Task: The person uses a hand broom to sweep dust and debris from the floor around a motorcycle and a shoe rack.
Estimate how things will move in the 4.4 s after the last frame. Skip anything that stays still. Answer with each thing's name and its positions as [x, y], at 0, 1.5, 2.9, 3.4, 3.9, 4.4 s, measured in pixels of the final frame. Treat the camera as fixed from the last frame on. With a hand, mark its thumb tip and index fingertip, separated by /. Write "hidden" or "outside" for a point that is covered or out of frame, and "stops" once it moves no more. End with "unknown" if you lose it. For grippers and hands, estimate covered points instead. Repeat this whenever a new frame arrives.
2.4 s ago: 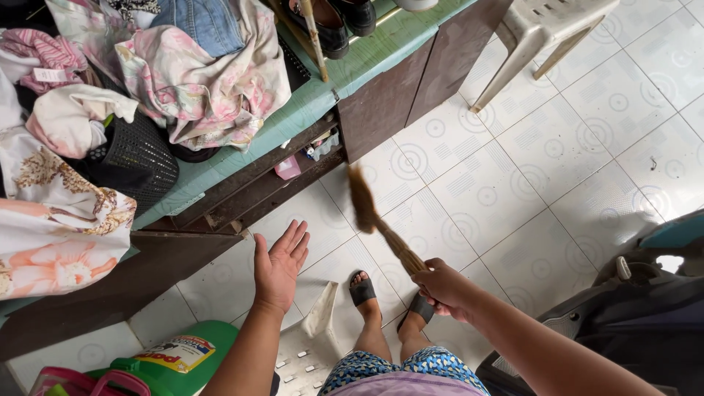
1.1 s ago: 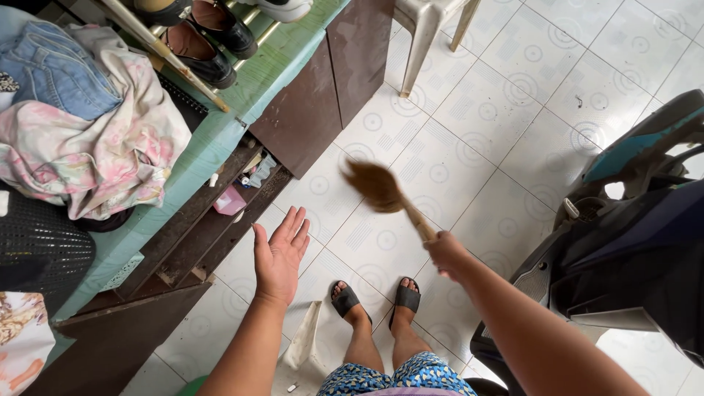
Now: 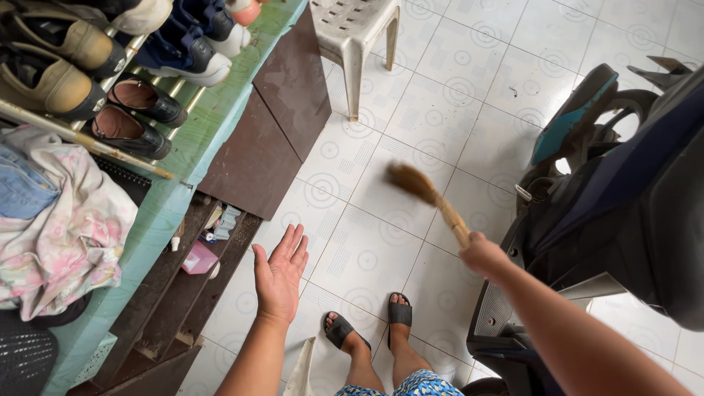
straw hand broom: [438, 200] [352, 201] [330, 147] [337, 164] [413, 157] [357, 206]
left hand: [253, 245]/[294, 225] [234, 249]/[280, 222] [220, 169]/[269, 161] [229, 168]/[277, 162] [239, 162]/[288, 155] [255, 157]/[301, 151]
right hand: [463, 252]/[470, 237] [404, 237]/[399, 239] [357, 200]/[366, 200] [364, 217]/[377, 212] [427, 209]/[440, 199] [423, 224]/[424, 219]

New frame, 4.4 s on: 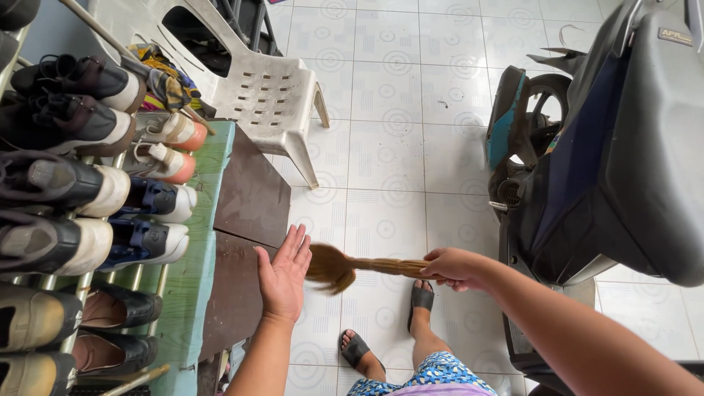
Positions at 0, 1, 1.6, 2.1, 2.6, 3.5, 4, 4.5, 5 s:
straw hand broom: [357, 264] [404, 193] [466, 124] [435, 198] [480, 141] [325, 122] [319, 130] [363, 78] [349, 147]
left hand: [254, 248]/[296, 226] [308, 173]/[339, 162] [329, 157]/[358, 152] [340, 159]/[367, 156] [329, 162]/[358, 157] [242, 149]/[277, 143] [228, 104]/[266, 105] [234, 87]/[272, 90] [249, 94]/[285, 98]
right hand: [426, 273]/[425, 265] [471, 202]/[469, 195] [496, 178]/[500, 162] [508, 197]/[500, 191] [503, 189]/[509, 180] [361, 146]/[366, 146] [336, 146]/[337, 154] [388, 116]/[401, 113] [376, 167]/[384, 166]

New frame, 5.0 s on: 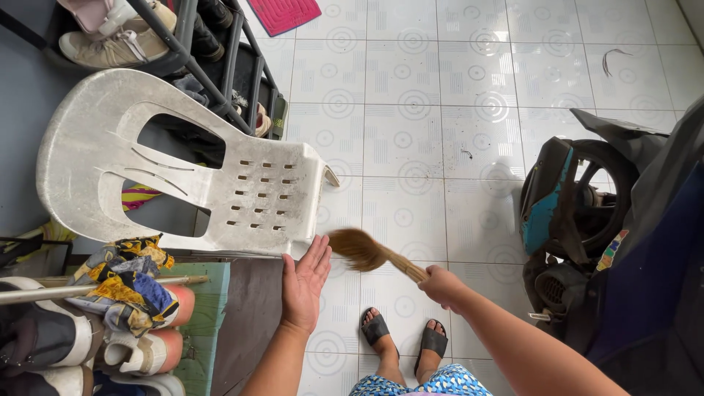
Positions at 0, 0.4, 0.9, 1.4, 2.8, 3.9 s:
straw hand broom: [384, 254] [441, 211] [408, 238] [451, 183] [521, 118] [532, 123]
left hand: [281, 255]/[319, 235] [295, 262]/[332, 243] [306, 234]/[338, 217] [346, 197]/[370, 186] [414, 147]/[426, 147] [376, 175]/[391, 171]
right hand: [418, 285]/[424, 276] [469, 261]/[478, 245] [478, 258]/[479, 248] [475, 214]/[481, 208] [558, 169]/[561, 156] [556, 178]/[562, 165]

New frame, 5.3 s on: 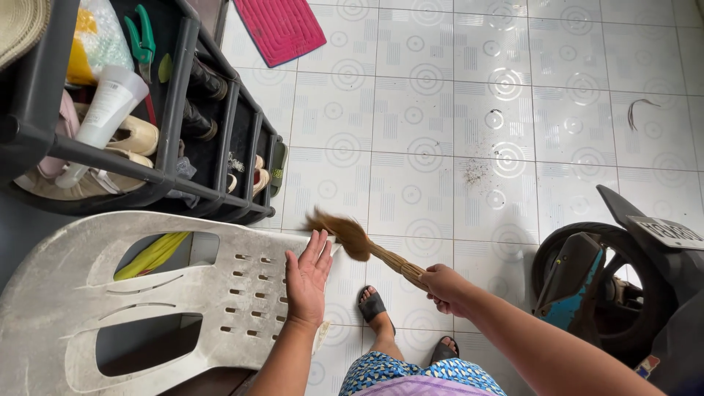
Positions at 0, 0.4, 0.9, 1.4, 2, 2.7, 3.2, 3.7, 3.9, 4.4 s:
straw hand broom: [372, 249] [436, 207] [335, 231] [371, 207] [342, 215] [389, 223] [464, 213] [306, 213] [309, 218] [336, 200]
left hand: [285, 252]/[318, 232] [263, 268]/[300, 244] [241, 281]/[279, 250] [218, 310]/[258, 275] [186, 278]/[233, 249] [166, 296]/[234, 248] [187, 281]/[253, 240] [169, 267]/[240, 233] [157, 277]/[232, 248] [155, 276]/[213, 249]
right hand: [423, 278]/[425, 276] [457, 263]/[467, 253] [387, 267]/[392, 260] [401, 254]/[408, 247] [390, 240]/[387, 244] [450, 254]/[444, 262] [493, 254]/[489, 260] [361, 244]/[358, 249] [349, 248]/[347, 254] [378, 248]/[387, 247]

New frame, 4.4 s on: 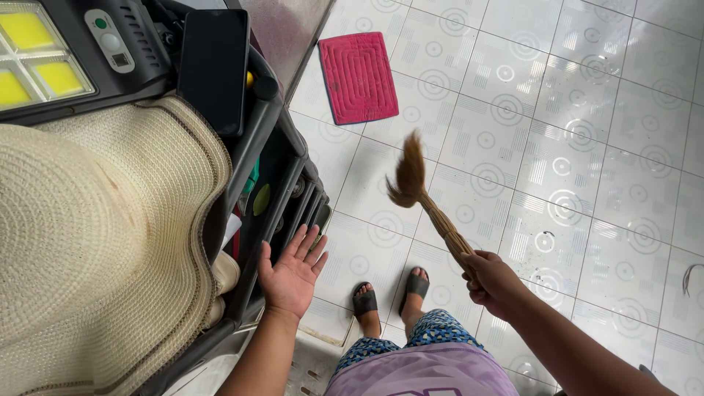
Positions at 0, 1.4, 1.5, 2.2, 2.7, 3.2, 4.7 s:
straw hand broom: [425, 200] [339, 179] [330, 177] [367, 160] [453, 166] [447, 178] [486, 190]
left hand: [261, 242]/[307, 226] [269, 201]/[313, 188] [262, 197]/[306, 186] [291, 179]/[331, 172] [334, 181]/[373, 172] [397, 187]/[426, 176] [332, 226]/[370, 209]
right hand: [464, 255]/[467, 255] [370, 215]/[371, 218] [354, 208]/[356, 215] [400, 202]/[403, 204] [457, 204]/[459, 208] [484, 214]/[478, 218] [485, 234]/[491, 234]

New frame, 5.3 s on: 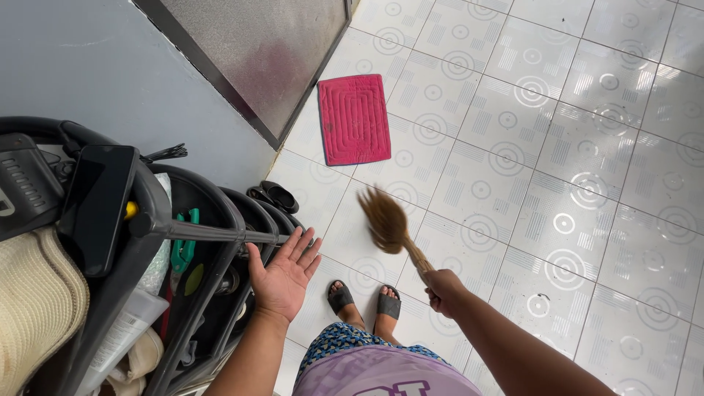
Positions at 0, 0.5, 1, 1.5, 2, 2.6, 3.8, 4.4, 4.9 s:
straw hand broom: [404, 240] [470, 179] [485, 89] [498, 169] [446, 239] [487, 168] [494, 196] [536, 264] [528, 257]
left hand: [243, 243]/[303, 228] [313, 124]/[362, 136] outside/[414, 16] outside/[450, 18] [470, 13]/[474, 66] [476, 34]/[475, 86] [511, 55]/[507, 105] [537, 74]/[531, 124] [525, 51]/[520, 102]
right hand: [427, 273]/[425, 280] [491, 225]/[487, 231] [493, 152]/[483, 160] [459, 205]/[454, 208] [416, 233]/[411, 237] [434, 208]/[437, 217] [456, 218]/[455, 225] [471, 277]/[477, 291] [483, 261]/[487, 273]

